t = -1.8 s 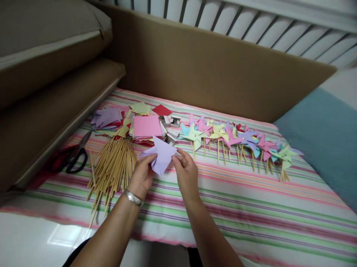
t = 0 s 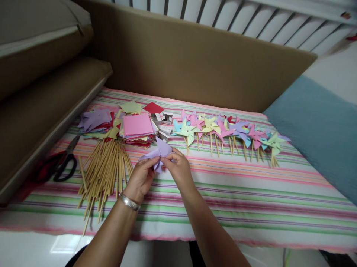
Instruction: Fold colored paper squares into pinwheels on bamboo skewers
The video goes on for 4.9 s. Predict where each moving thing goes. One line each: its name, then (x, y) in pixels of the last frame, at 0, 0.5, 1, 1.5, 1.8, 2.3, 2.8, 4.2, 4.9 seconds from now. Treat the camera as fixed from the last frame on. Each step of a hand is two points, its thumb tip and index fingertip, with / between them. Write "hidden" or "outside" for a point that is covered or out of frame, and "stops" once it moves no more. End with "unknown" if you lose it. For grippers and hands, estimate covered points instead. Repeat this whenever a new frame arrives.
purple paper pinwheel: (160, 155) (158, 155) (166, 166) (167, 159) (166, 156) (164, 157) (161, 156) stops
left hand: (161, 157)/(160, 154) (159, 157)/(156, 157) (168, 166)/(164, 166) (166, 160)/(161, 153) (164, 158)/(160, 154) (162, 158)/(161, 155) (161, 156)/(160, 153) (158, 156)/(158, 154) (161, 158)/(159, 157)
right hand: (163, 158)/(163, 163) (170, 156)/(173, 150) (167, 165)/(168, 148) (168, 159)/(172, 142) (166, 156)/(174, 140) (164, 156)/(173, 143) (162, 156)/(171, 145) (160, 158)/(161, 164) (161, 158)/(164, 166)

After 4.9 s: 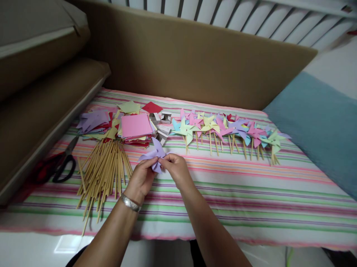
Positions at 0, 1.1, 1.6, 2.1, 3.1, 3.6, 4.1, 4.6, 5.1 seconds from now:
purple paper pinwheel: (157, 156) (132, 151) (121, 152) (125, 154) (138, 153) (140, 153) (140, 153) (148, 156) (160, 156)
small metal pin: hidden hidden hidden (165, 155) (160, 169) (160, 166) (162, 168) (168, 160) (161, 162)
left hand: (159, 157)/(157, 157) (132, 151)/(129, 148) (123, 153)/(122, 148) (127, 154)/(125, 150) (140, 155)/(136, 152) (142, 155)/(138, 154) (142, 155)/(139, 152) (150, 156)/(146, 156) (161, 159)/(160, 159)
right hand: (159, 158)/(162, 165) (164, 144)/(161, 144) (155, 137)/(158, 138) (167, 152)/(166, 155) (162, 169)/(160, 170) (165, 167)/(160, 167) (164, 169)/(161, 169) (170, 161)/(167, 161) (163, 162)/(161, 162)

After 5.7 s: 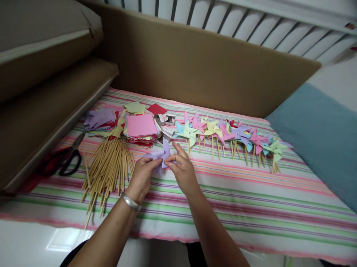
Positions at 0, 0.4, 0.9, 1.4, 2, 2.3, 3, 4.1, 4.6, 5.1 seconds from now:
purple paper pinwheel: (162, 156) (164, 157) (165, 157) (167, 160) (166, 159) (167, 159) (167, 159) (164, 157) (110, 139) (110, 140)
left hand: (164, 159)/(163, 157) (165, 159)/(165, 156) (166, 160)/(167, 157) (168, 161)/(168, 158) (169, 163)/(167, 162) (169, 163)/(167, 161) (168, 163)/(167, 157) (164, 160)/(165, 155) (109, 139)/(107, 133) (108, 141)/(107, 135)
right hand: (167, 162)/(165, 162) (167, 162)/(165, 163) (168, 162)/(168, 161) (168, 162)/(169, 162) (168, 162)/(170, 162) (168, 162)/(170, 162) (168, 162)/(170, 162) (168, 162)/(167, 158) (138, 157)/(135, 156) (130, 158)/(129, 158)

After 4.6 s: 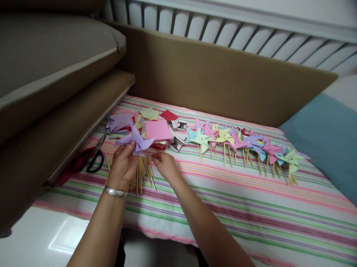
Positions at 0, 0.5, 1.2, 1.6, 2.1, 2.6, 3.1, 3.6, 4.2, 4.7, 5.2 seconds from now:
purple paper pinwheel: (137, 141) (137, 142) (193, 173) (196, 176) (198, 174) (196, 173) (193, 171) stops
bamboo skewer: hidden hidden (199, 167) (206, 158) (211, 160) (205, 162) (202, 163) stops
left hand: (136, 141)/(134, 136) (136, 143)/(135, 138) (194, 172)/(194, 171) (197, 173)/(203, 174) (195, 170)/(203, 171) (195, 169)/(202, 168) (192, 165)/(198, 167) stops
right hand: (154, 159)/(151, 158) (146, 159)/(146, 160) (197, 163)/(197, 163) (202, 160)/(203, 159) (212, 161)/(208, 159) (207, 163)/(201, 162) (206, 162)/(199, 162) stops

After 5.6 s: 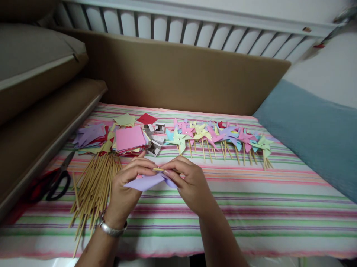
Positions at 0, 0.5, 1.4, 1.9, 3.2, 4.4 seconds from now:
purple paper pinwheel: (153, 181) (153, 180) (153, 178) (153, 178) (196, 138) (194, 141)
bamboo skewer: (163, 171) (164, 171) (162, 171) (162, 171) (197, 150) (193, 153)
left hand: (153, 175)/(157, 176) (153, 174)/(158, 175) (152, 173)/(155, 173) (152, 171)/(154, 173) (149, 162)/(145, 154) (116, 160)/(116, 151)
right hand: (166, 170)/(159, 171) (165, 170)/(159, 171) (163, 170)/(156, 170) (163, 170)/(155, 171) (198, 154)/(198, 152) (196, 160)/(194, 157)

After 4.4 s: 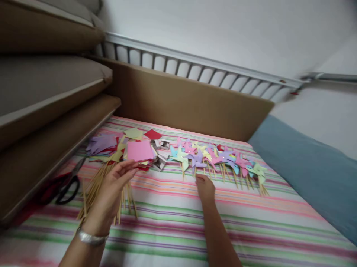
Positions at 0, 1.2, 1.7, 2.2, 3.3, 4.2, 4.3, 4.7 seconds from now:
pink paper square: (140, 151) (137, 151) (136, 150) (136, 149) (157, 169) (154, 174) stops
left hand: (135, 169)/(133, 161) (98, 162)/(97, 158) (99, 162)/(98, 157) (108, 163)/(108, 159) (157, 170)/(158, 166) (150, 174)/(150, 170) stops
right hand: (198, 178)/(195, 175) (138, 162)/(135, 154) (136, 161)/(134, 155) (140, 152)/(137, 153) (167, 179)/(165, 179) (163, 187)/(157, 184) (163, 186)/(158, 186) (160, 190)/(157, 189)

